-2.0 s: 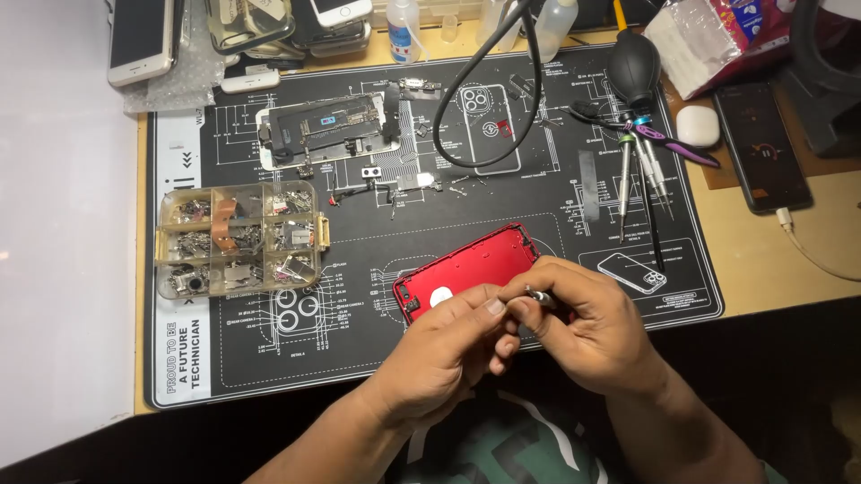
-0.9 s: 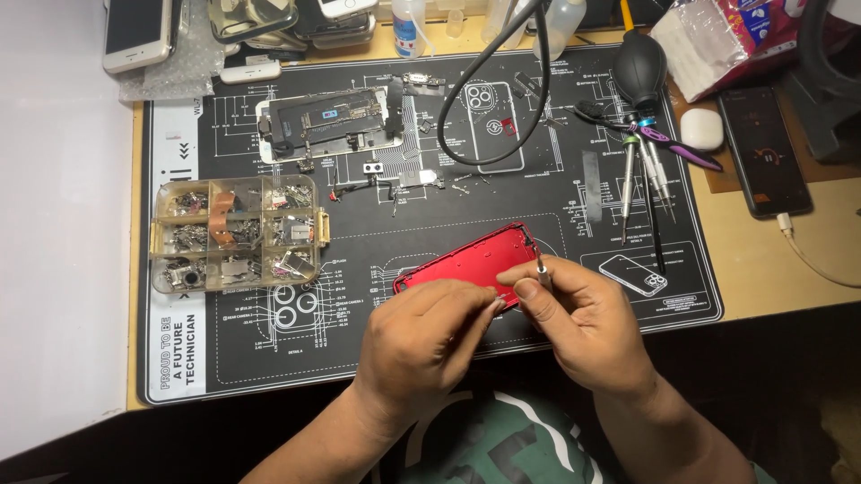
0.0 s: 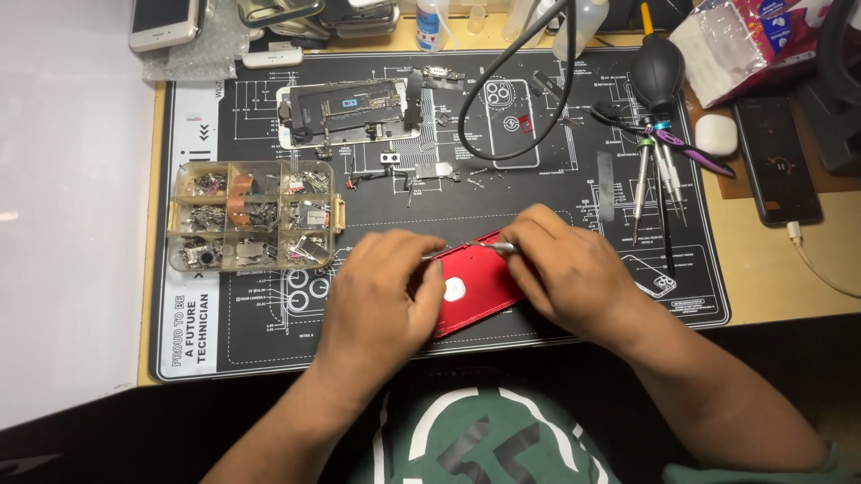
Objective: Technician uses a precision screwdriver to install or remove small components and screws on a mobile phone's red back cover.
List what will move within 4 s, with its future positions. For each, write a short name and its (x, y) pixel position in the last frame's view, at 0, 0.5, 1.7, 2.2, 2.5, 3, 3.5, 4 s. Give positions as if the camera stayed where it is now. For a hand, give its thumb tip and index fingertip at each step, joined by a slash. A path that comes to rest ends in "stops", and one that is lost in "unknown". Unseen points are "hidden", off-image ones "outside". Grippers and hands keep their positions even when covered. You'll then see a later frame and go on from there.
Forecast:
red phone back cover: (476, 284) (475, 287) (502, 282) stops
silver precision screwdriver with red cap: (509, 247) (491, 242) (621, 253) (605, 184) (578, 192) (591, 190) (610, 234) (598, 245)
left hand: (436, 265)/(445, 248) (459, 257)/(450, 239) (466, 250)/(461, 255) (473, 246)/(464, 252) stops
right hand: (515, 253)/(509, 248) (491, 249)/(497, 242) (620, 256)/(612, 220) (575, 186)/(572, 180) (556, 192)/(553, 186) (563, 192)/(562, 184) (590, 232)/(586, 228) (584, 245)/(578, 241)

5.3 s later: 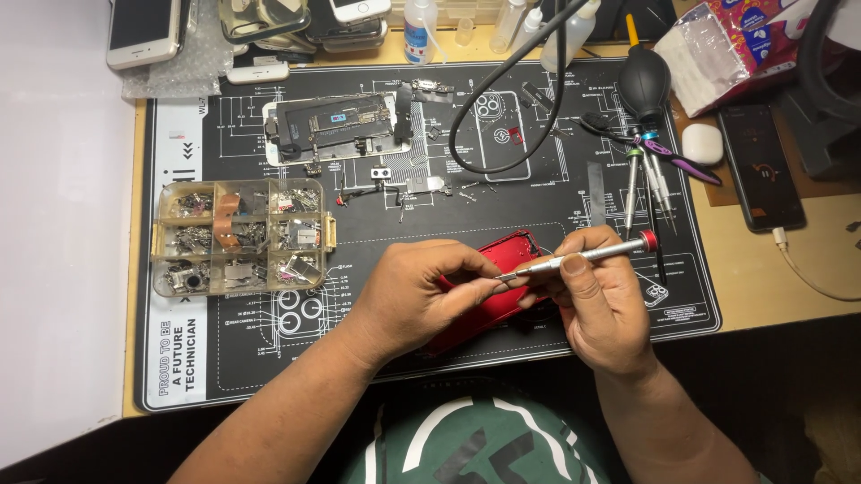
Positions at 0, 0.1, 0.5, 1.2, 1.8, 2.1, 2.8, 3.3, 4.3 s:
red phone back cover: (484, 304) (484, 304) (484, 304) (484, 304) (484, 304) (484, 304) (499, 288) stops
silver precision screwdriver with red cap: (581, 258) (582, 258) (580, 259) (578, 261) (588, 260) (593, 275) (578, 301) (527, 308) (511, 298)
left hand: (492, 279)/(496, 274) (492, 279)/(496, 274) (492, 278)/(497, 271) (492, 279)/(495, 270) (487, 278)/(489, 263) (460, 249)/(456, 243) (464, 255)/(458, 259) (468, 255)/(451, 264) (467, 256)/(452, 265)
right hand: (575, 259)/(564, 254) (574, 259)/(564, 255) (572, 259)/(563, 255) (567, 261)/(561, 254) (577, 260)/(568, 253) (571, 274)/(579, 262) (575, 314)/(568, 290) (528, 322)/(530, 313) (516, 319)/(516, 310)

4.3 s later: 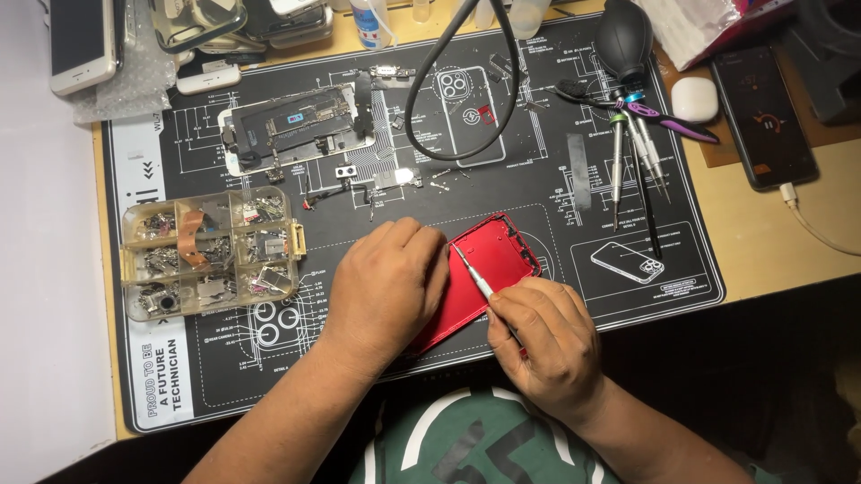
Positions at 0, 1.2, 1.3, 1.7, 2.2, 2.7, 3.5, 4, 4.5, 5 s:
silver precision screwdriver with red cap: (487, 289) (490, 293) (490, 293) (490, 293) (600, 225) (552, 136) (544, 164) (523, 204) stops
left hand: (441, 248)/(427, 259) (441, 250)/(424, 265) (442, 249)/(423, 265) (440, 250)/(424, 265) (441, 235)/(429, 245) (419, 249)/(431, 231) (429, 246)/(429, 230) (443, 249)/(441, 244) (443, 252)/(446, 247) (445, 253)/(445, 250)
right hand: (494, 310)/(493, 301) (487, 301)/(499, 282) (489, 300)/(497, 292) (489, 299)/(493, 286) (590, 231)/(590, 211) (518, 156)/(510, 149) (500, 179)/(492, 169) (499, 222)/(490, 212) (499, 225)/(490, 217) (498, 229)/(489, 221)

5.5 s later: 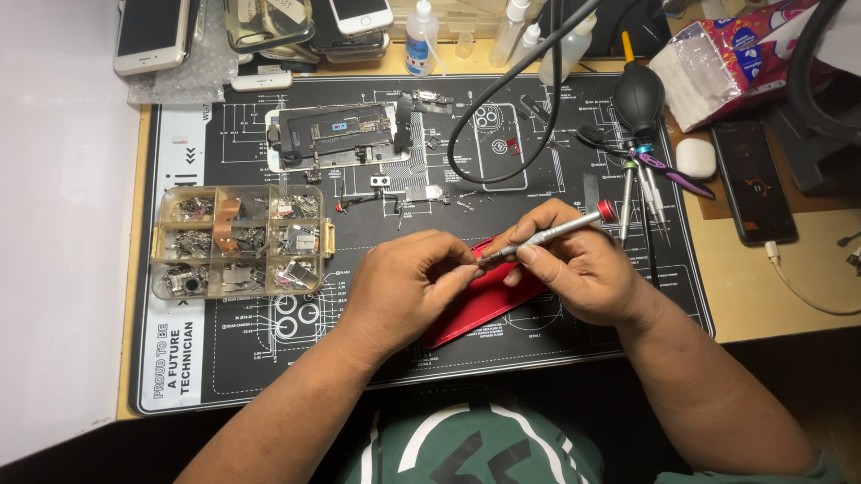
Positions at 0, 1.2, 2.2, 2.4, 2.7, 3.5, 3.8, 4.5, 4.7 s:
silver precision screwdriver with red cap: (546, 235) (545, 236) (506, 310) (503, 306) (498, 303) stops
left hand: (469, 269)/(470, 264) (472, 269)/(467, 262) (447, 258)/(440, 258) (447, 258)/(438, 262) (447, 258)/(440, 260) (446, 258)/(439, 260) stops
right hand: (523, 253)/(514, 245) (522, 251)/(514, 244) (510, 333)/(514, 327) (508, 325)/(510, 323) (502, 321)/(505, 321) (499, 312)/(506, 310) (492, 312)/(500, 308) (494, 307)/(496, 292) (493, 307)/(495, 295)

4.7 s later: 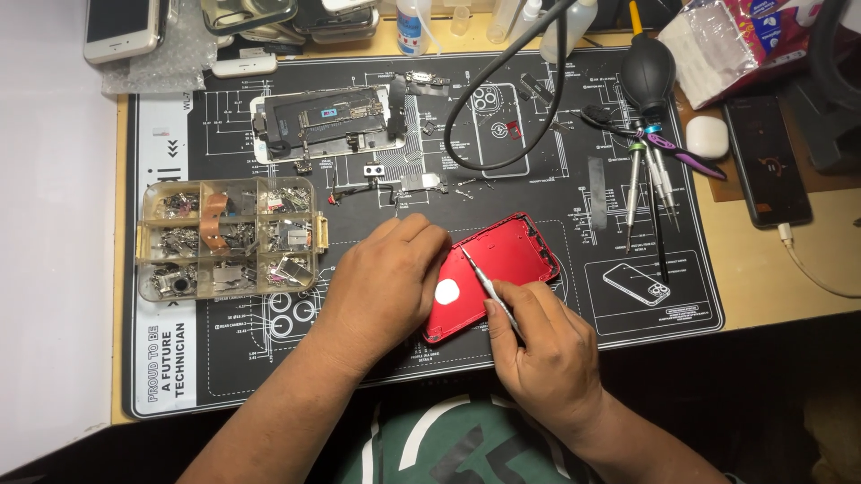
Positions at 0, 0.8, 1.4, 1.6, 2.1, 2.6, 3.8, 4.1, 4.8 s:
red phone back cover: (484, 277) (479, 268) (457, 269) (469, 285) (500, 355) (475, 295) (476, 286) stops
silver precision screwdriver with red cap: (494, 294) (615, 238) (631, 242) (569, 278) (574, 293) (608, 225) (501, 190) (493, 191) (566, 201)
left hand: (437, 255)/(435, 256) (437, 250)/(448, 233) (426, 296)/(410, 224) (475, 330)/(426, 252) (444, 418)/(432, 279) (462, 347)/(451, 246) (471, 336)/(413, 211) (471, 337)/(418, 212) (466, 329)/(415, 210)
right hand: (491, 302)/(494, 289) (617, 235)/(613, 219) (605, 294)/(585, 268) (531, 328)/(528, 289) (565, 339)/(545, 327) (606, 259)/(575, 247) (508, 203)/(501, 185) (498, 205)/(516, 196) (554, 215)/(553, 210)

